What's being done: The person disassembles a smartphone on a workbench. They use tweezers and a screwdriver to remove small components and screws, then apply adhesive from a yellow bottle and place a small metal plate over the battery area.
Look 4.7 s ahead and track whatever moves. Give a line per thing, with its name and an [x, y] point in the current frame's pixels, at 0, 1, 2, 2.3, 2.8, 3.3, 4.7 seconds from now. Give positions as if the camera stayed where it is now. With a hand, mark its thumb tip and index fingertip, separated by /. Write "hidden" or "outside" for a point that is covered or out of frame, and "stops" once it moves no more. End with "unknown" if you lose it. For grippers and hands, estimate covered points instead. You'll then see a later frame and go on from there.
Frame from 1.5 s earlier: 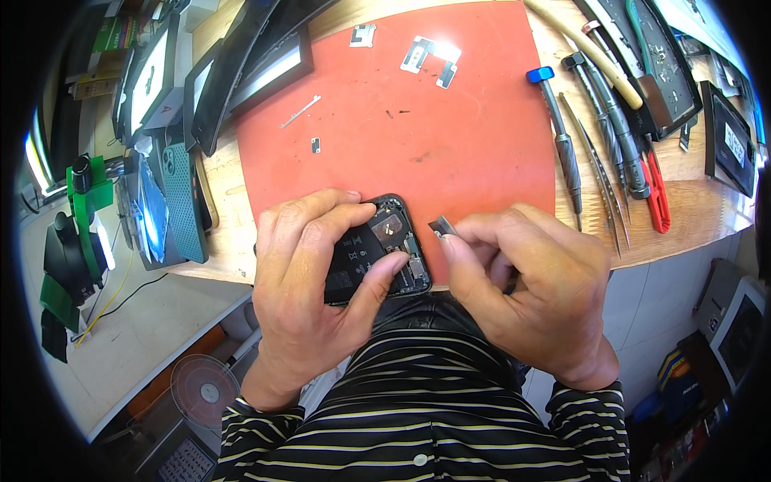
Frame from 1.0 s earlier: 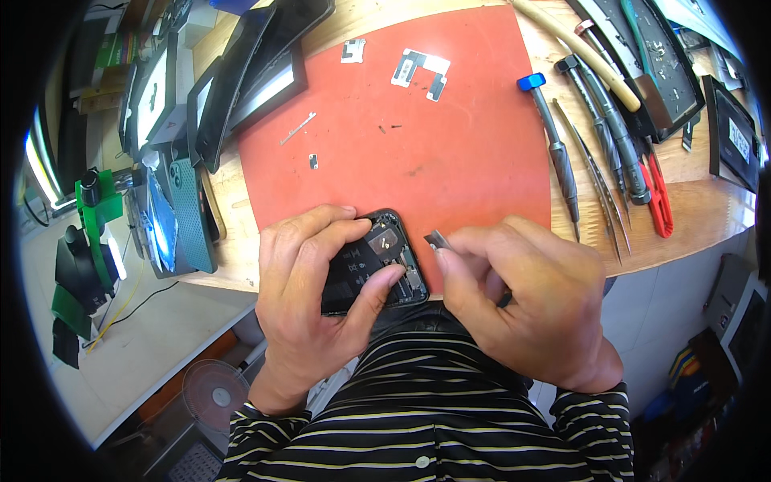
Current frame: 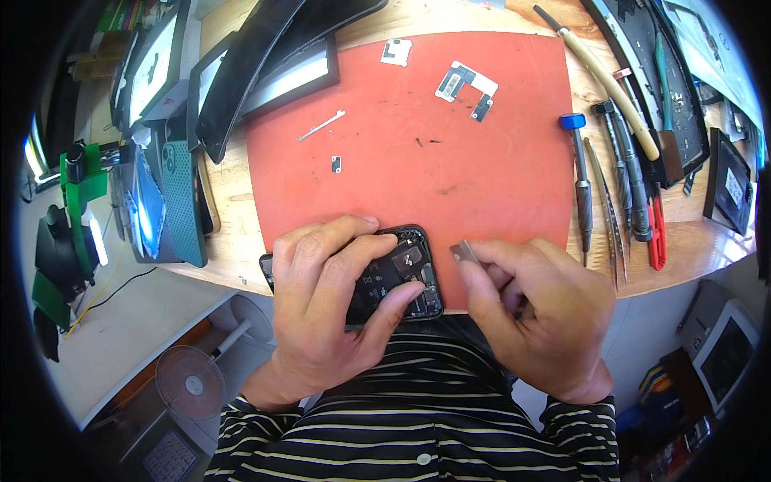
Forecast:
metal razor blade: [464, 253] [448, 238] [477, 243] [478, 240] [477, 243] [452, 245] [464, 242]
right hand: [477, 265]/[472, 248] [464, 253]/[459, 235] [485, 256]/[490, 242] [487, 253]/[492, 238] [487, 256]/[492, 242] [469, 257]/[467, 236] [475, 260]/[477, 226]

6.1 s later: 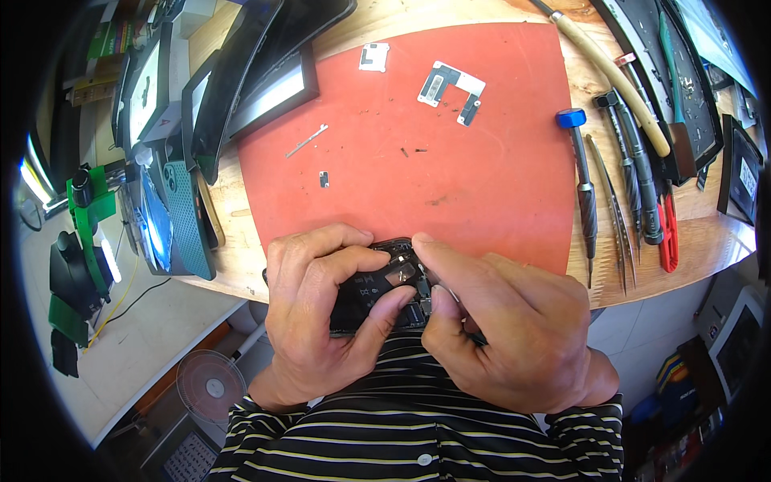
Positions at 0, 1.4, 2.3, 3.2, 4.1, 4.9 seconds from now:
metal razor blade: [443, 289] [442, 283] [444, 277] [445, 275] [453, 272] [454, 276]

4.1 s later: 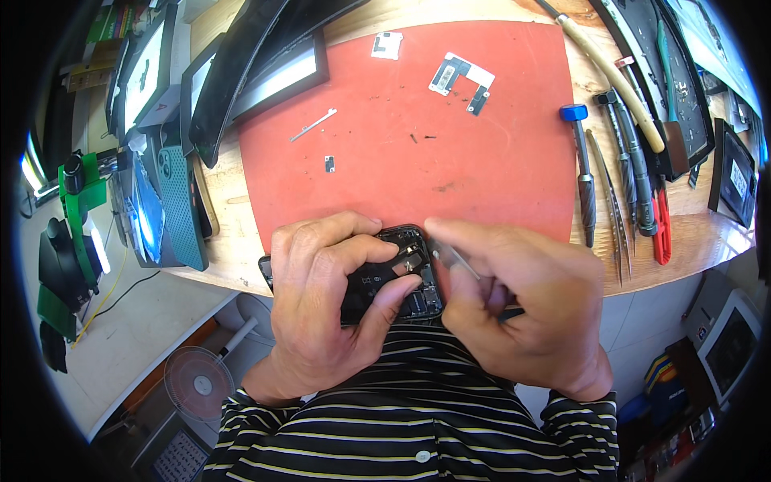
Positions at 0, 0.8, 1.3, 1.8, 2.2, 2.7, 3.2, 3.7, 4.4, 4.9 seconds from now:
metal razor blade: [455, 260] [456, 265] [454, 259] [454, 256] [453, 260] [446, 273] [448, 280] [503, 236] [506, 230] [516, 231]
small black speaker module: [407, 263] [408, 261] [408, 254] [407, 250] [406, 250] [407, 249] [408, 250] [385, 250] [309, 289] [280, 169]
left hand: [405, 279]/[382, 246] [403, 278]/[384, 242] [406, 273]/[395, 233] [387, 255]/[381, 205] [393, 254]/[387, 214] [394, 255]/[386, 217] [391, 255]/[382, 217] [367, 249]/[356, 199] [301, 281]/[295, 257] [269, 163]/[259, 138]
right hand: [460, 275]/[433, 226] [465, 278]/[439, 227] [468, 272]/[442, 223] [465, 269]/[444, 220] [460, 274]/[438, 225] [452, 281]/[434, 228] [452, 285]/[437, 234] [508, 261]/[510, 209] [481, 272]/[487, 238] [531, 242]/[532, 220]

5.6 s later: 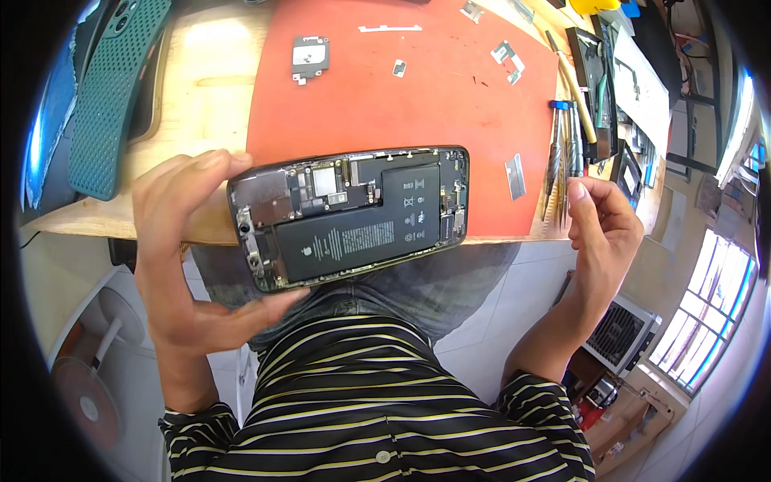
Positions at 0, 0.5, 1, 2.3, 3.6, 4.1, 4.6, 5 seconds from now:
opened smartphone: [349, 217] [364, 239] [354, 222] [347, 233] [338, 238] [333, 193] [344, 160] [344, 160]
metal tweezers: [563, 169] [563, 169] [569, 162] [590, 176] [583, 174] [701, 350] [691, 405] [683, 405]
left hand: [294, 283]/[219, 151] [342, 352]/[61, 149] [322, 316]/[77, 116] [347, 367]/[285, 124] [380, 330]/[178, 104] [283, 275]/[130, 95] [330, 288]/[280, 139] [430, 281]/[416, 183]
right hand: [573, 185]/[570, 184] [568, 172]/[568, 175] [561, 178]/[568, 176] [519, 166]/[536, 137] [521, 166]/[540, 141] [640, 368]/[636, 362] [641, 447]/[615, 448] [656, 432]/[622, 440]

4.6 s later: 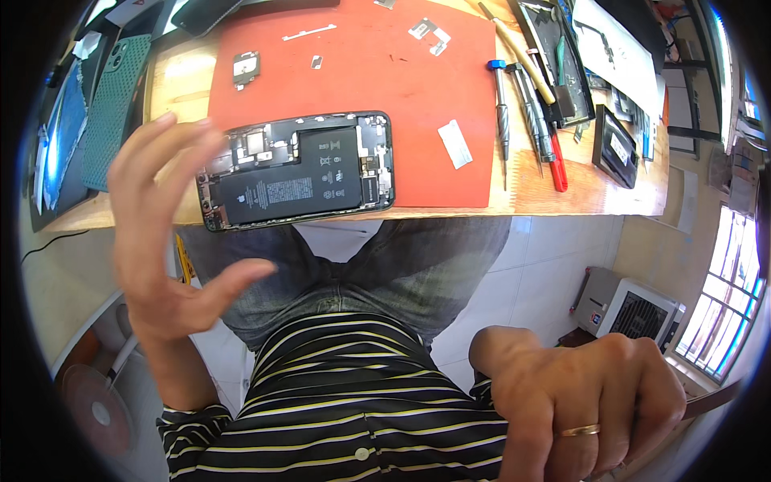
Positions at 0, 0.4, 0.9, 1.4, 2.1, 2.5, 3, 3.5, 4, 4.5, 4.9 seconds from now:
opened smartphone: [296, 169] [296, 169] [296, 169] [296, 169] [296, 169] [291, 167] [289, 166] [286, 156] stops
metal tweezers: [711, 400] [702, 402] [533, 142] [513, 130] stops
blue-capped screwdriver: [501, 118] [501, 118] [501, 118] [501, 118] [552, 136] [489, 153] [434, 153] [435, 135] [424, 131] [412, 130] [485, 118]
left hand: [278, 268]/[216, 134] [376, 263]/[355, 168] [358, 262]/[343, 166] [522, 471]/[541, 442] [336, 217]/[346, 178] [346, 213]/[347, 180] [348, 208]/[348, 177] [341, 197]/[342, 167] [342, 196]/[340, 169] [329, 176]/[345, 154] [350, 154]/[355, 137]
right hand: [636, 464]/[606, 463] [662, 441]/[620, 452] [517, 143]/[527, 123] [506, 107]/[523, 105] [534, 67]/[571, 11] [469, 161]/[509, 64] [434, 160]/[444, 58] [430, 149]/[433, 51] [425, 153]/[400, 71] [437, 152]/[411, 77] [496, 120]/[515, 36]

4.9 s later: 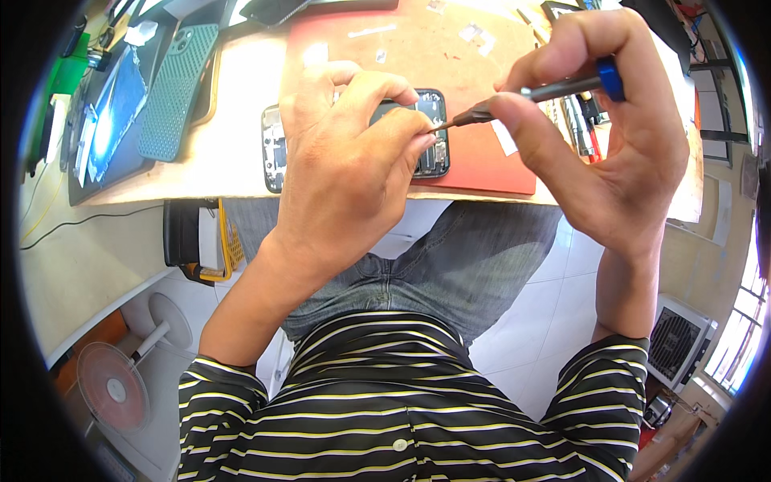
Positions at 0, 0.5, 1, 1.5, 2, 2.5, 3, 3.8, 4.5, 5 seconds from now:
blue-capped screwdriver: [530, 96] [577, 130] [546, 128] stops
black-capped screwdriver: hidden [568, 101] [568, 101] [633, 126] [518, 152] [558, 114] [558, 114] [558, 114] [558, 114] hidden
pink-capped screwdriver: hidden hidden hidden hidden hidden [575, 82] [575, 82] [573, 75] [561, 140] [484, 163]
left hand: [410, 141]/[416, 124] [398, 66]/[401, 61] [429, 137]/[445, 103] [612, 459]/[630, 442] [529, 424]/[529, 410] [589, 408]/[616, 399] [479, 356]/[525, 325] [461, 288]/[480, 260] [541, 271]/[558, 229] [402, 214]/[405, 183]
right hand: [539, 106]/[548, 32] [574, 129]/[573, 59] [566, 109]/[579, 116] [615, 105]/[640, 55] [504, 157]/[529, 81] [568, 108]/[584, 77] [574, 97]/[586, 103] [564, 62]/[573, 58] [570, 124]/[589, 81] [491, 164]/[504, 150]

